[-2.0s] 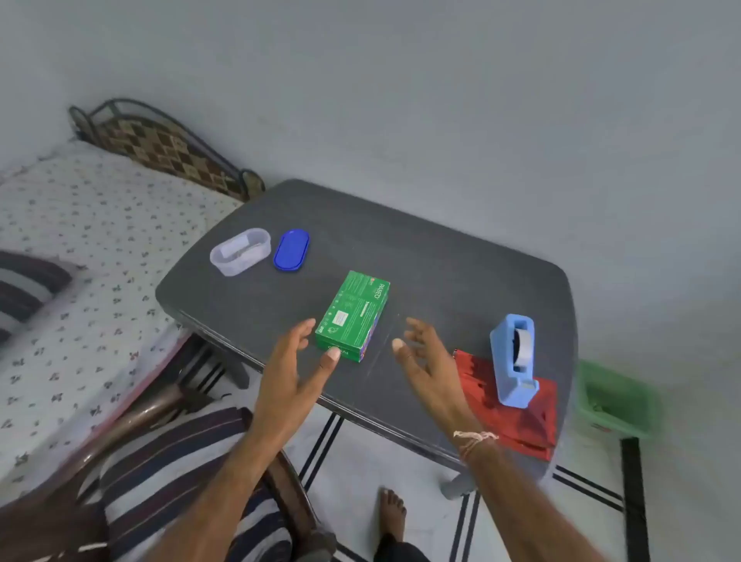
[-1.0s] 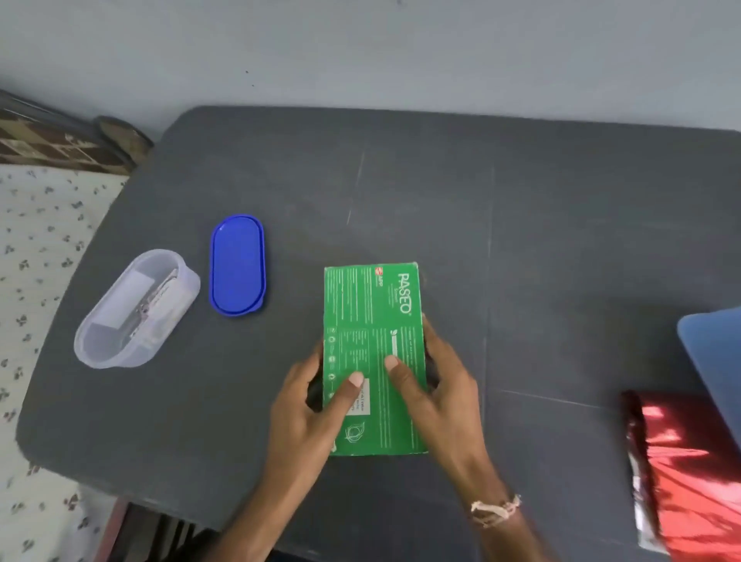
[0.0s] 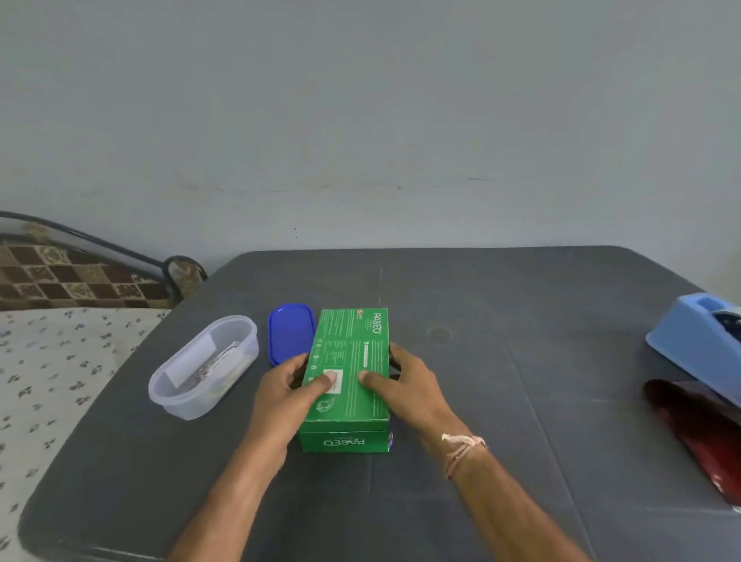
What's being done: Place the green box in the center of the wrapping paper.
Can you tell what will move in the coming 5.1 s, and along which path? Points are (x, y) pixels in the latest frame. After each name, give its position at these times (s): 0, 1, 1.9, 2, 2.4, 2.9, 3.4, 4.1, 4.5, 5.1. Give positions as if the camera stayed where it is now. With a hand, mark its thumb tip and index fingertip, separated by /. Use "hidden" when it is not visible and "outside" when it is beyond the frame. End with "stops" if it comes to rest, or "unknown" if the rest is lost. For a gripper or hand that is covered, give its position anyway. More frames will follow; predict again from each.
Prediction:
green tissue box: (348, 378) (301, 365) stops
red and silver foil wrapping paper: (700, 435) (700, 435) (593, 399) (555, 393) (493, 402) (466, 407) (511, 407) (555, 388) (544, 391) (525, 419)
blue tape dispenser: (702, 342) (722, 352) outside outside outside stops
left hand: (331, 381)/(329, 361) (708, 391)/(637, 367) (579, 372)/(576, 371) (541, 368)/(536, 364) (474, 375)/(469, 369) (442, 375)/(416, 353) (549, 327)/(550, 344) (573, 325)/(506, 260) (507, 319)/(504, 330) (585, 349)/(569, 351)
right hand: (361, 375)/(365, 356) outside outside outside (593, 377)/(622, 341) (549, 383)/(550, 376) (559, 368)/(552, 344) (603, 269)/(609, 298) (622, 293)/(594, 320) (592, 342)/(573, 355)

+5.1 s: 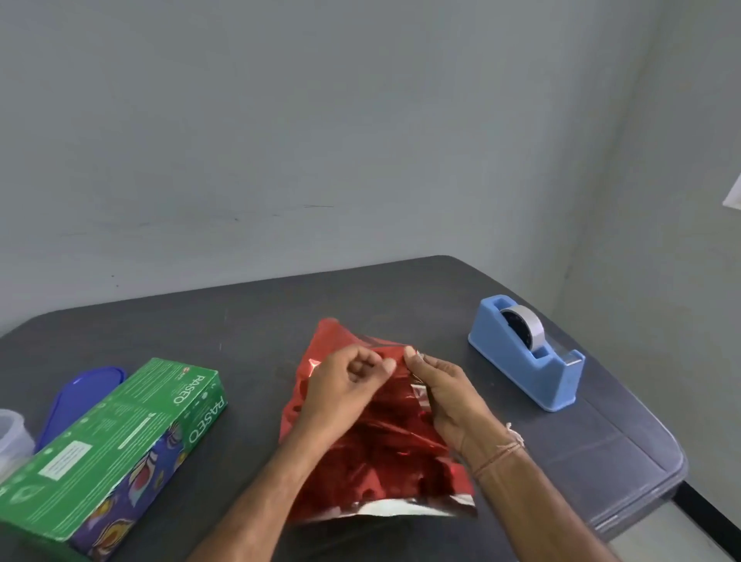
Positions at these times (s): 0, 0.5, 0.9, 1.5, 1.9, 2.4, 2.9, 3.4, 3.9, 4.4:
green tissue box: (116, 457) (116, 457) (116, 457) (116, 457) (116, 457) (116, 457) (116, 457) (116, 457) (147, 409) (285, 353)
red and silver foil wrapping paper: (376, 435) (351, 449) (397, 433) (363, 419) (361, 418) (347, 446) (351, 475) (389, 451) (394, 443) (409, 443)
left hand: (393, 363)/(384, 366) (345, 349)/(337, 367) (276, 369)/(282, 373) (202, 312)/(183, 294) (334, 442)/(284, 458) (307, 441)/(299, 507) (341, 530)/(304, 441) (176, 461)/(101, 410) (133, 466)/(49, 431) (292, 409)/(229, 369)
right hand: (401, 354)/(391, 369) (395, 364)/(390, 358) (396, 323)/(401, 313) (376, 410)/(380, 380) (417, 444)/(411, 383) (428, 445)/(419, 390) (379, 497)/(388, 420) (290, 497)/(290, 441) (302, 458)/(288, 429) (332, 450)/(326, 437)

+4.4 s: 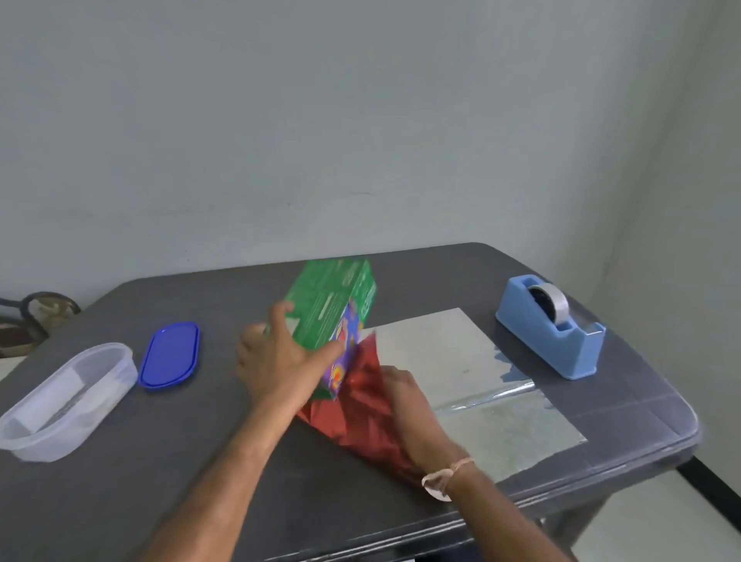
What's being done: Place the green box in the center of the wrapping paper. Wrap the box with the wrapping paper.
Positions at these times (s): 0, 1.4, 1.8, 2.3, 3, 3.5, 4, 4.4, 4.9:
green tissue box: (331, 319) (368, 364) (429, 366) (459, 361) (462, 364) (403, 384) (394, 387) (395, 377) (376, 373)
red and silver foil wrapping paper: (440, 388) (434, 382) (388, 396) (405, 395) (404, 399) (347, 403) (361, 426) (359, 432) (344, 422)
left hand: (345, 346)/(295, 314) (321, 379)/(336, 367) (351, 391)/(332, 372) (407, 363)/(379, 345) (391, 354)/(376, 363) (222, 388)/(263, 460) (348, 429)/(325, 385) (308, 418)/(293, 374) (301, 399)/(288, 358)
right hand: (374, 386)/(369, 380) (328, 344)/(333, 330) (395, 370)/(411, 313) (425, 364)/(444, 318) (423, 361)/(444, 319) (379, 374)/(404, 329) (389, 387)/(408, 336) (398, 380)/(408, 335) (391, 381)/(396, 343)

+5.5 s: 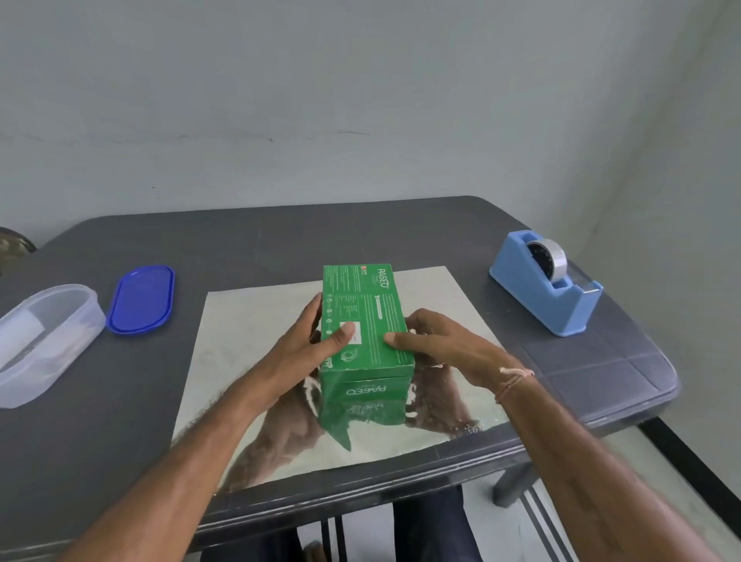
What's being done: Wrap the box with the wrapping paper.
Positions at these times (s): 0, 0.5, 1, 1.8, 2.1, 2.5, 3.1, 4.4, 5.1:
green tissue box: (365, 330) (378, 341) (377, 340) (379, 342) (372, 345) (377, 348) (371, 348) (365, 346) (365, 346)
red and silver foil wrapping paper: (330, 377) (330, 377) (330, 377) (317, 375) (317, 374) (312, 374) (319, 371) (345, 354) (322, 368)
left hand: (353, 323)/(345, 290) (357, 348)/(338, 317) (359, 344)/(341, 293) (363, 345)/(346, 295) (354, 291)/(350, 298) (393, 294)/(354, 291) (391, 319)/(353, 291) (362, 254)/(360, 255) (379, 287)/(356, 259)
right hand: (384, 337)/(398, 334) (403, 334)/(402, 322) (446, 338)/(476, 316) (393, 318)/(387, 302) (375, 345)/(370, 310) (383, 362)/(372, 335) (416, 381)/(422, 372) (397, 349)/(391, 277) (394, 363)/(389, 288)

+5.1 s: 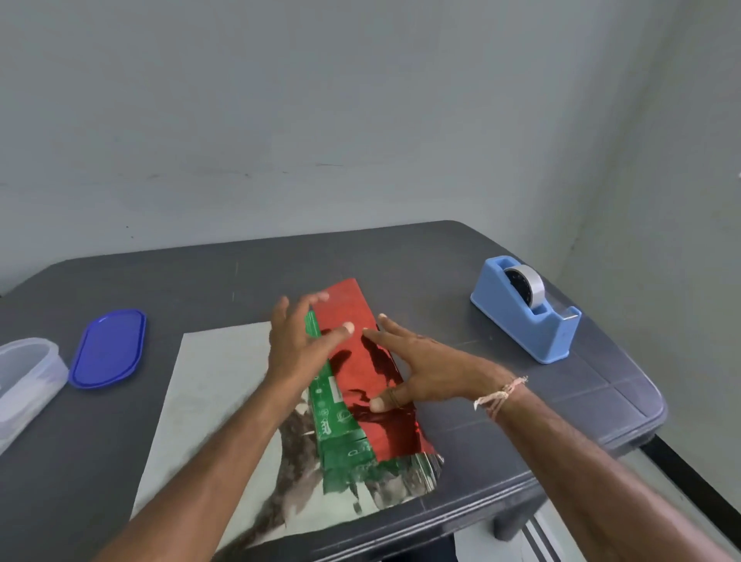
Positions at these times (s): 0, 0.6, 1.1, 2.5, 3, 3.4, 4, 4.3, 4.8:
red and silver foil wrapping paper: (301, 411) (287, 425) (283, 422) (286, 430) (288, 435) (284, 431) (282, 426) (283, 428) (284, 422)
left hand: (354, 325)/(330, 296) (345, 352)/(304, 316) (350, 350)/(305, 317) (359, 359)/(341, 324) (361, 359)/(342, 324) (361, 360)/(342, 324) (362, 361)/(341, 325) (362, 359)/(337, 321) (359, 357)/(326, 334)
right hand: (371, 407)/(365, 324) (343, 444)/(374, 346) (344, 437)/(383, 344) (372, 479)/(402, 392) (390, 444)/(405, 417) (394, 460)/(399, 459) (385, 417)/(391, 404) (368, 382)/(370, 329) (350, 408)/(376, 329)

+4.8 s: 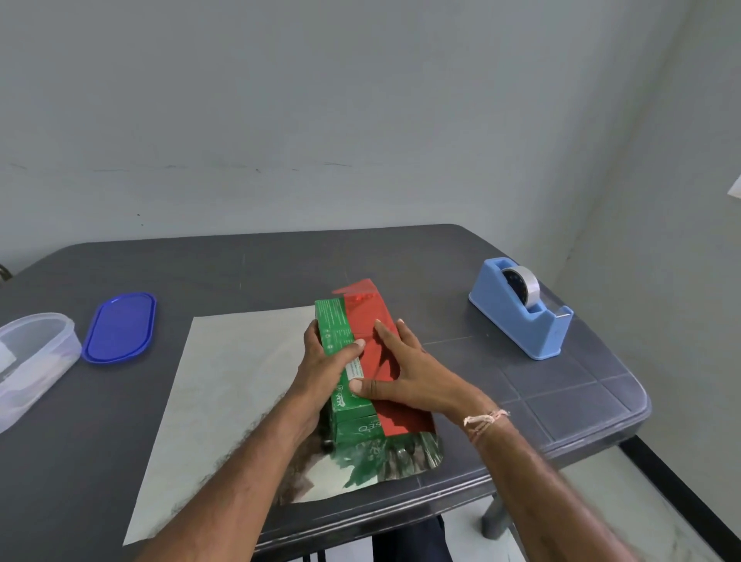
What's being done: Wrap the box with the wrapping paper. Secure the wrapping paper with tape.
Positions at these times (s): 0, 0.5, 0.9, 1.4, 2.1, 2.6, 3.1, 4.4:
blue tape dispenser: (520, 307) (520, 307) (520, 307) (520, 307) (456, 315) (444, 317) stops
left hand: (363, 343)/(331, 321) (370, 352)/(332, 316) (375, 351)/(355, 308) stops
right hand: (354, 387)/(379, 318) (353, 389)/(373, 324) (370, 384)/(378, 313) (476, 321)/(553, 288) (457, 319)/(473, 324) (473, 311)/(481, 315) (479, 310)/(476, 315) (465, 329)/(466, 335)

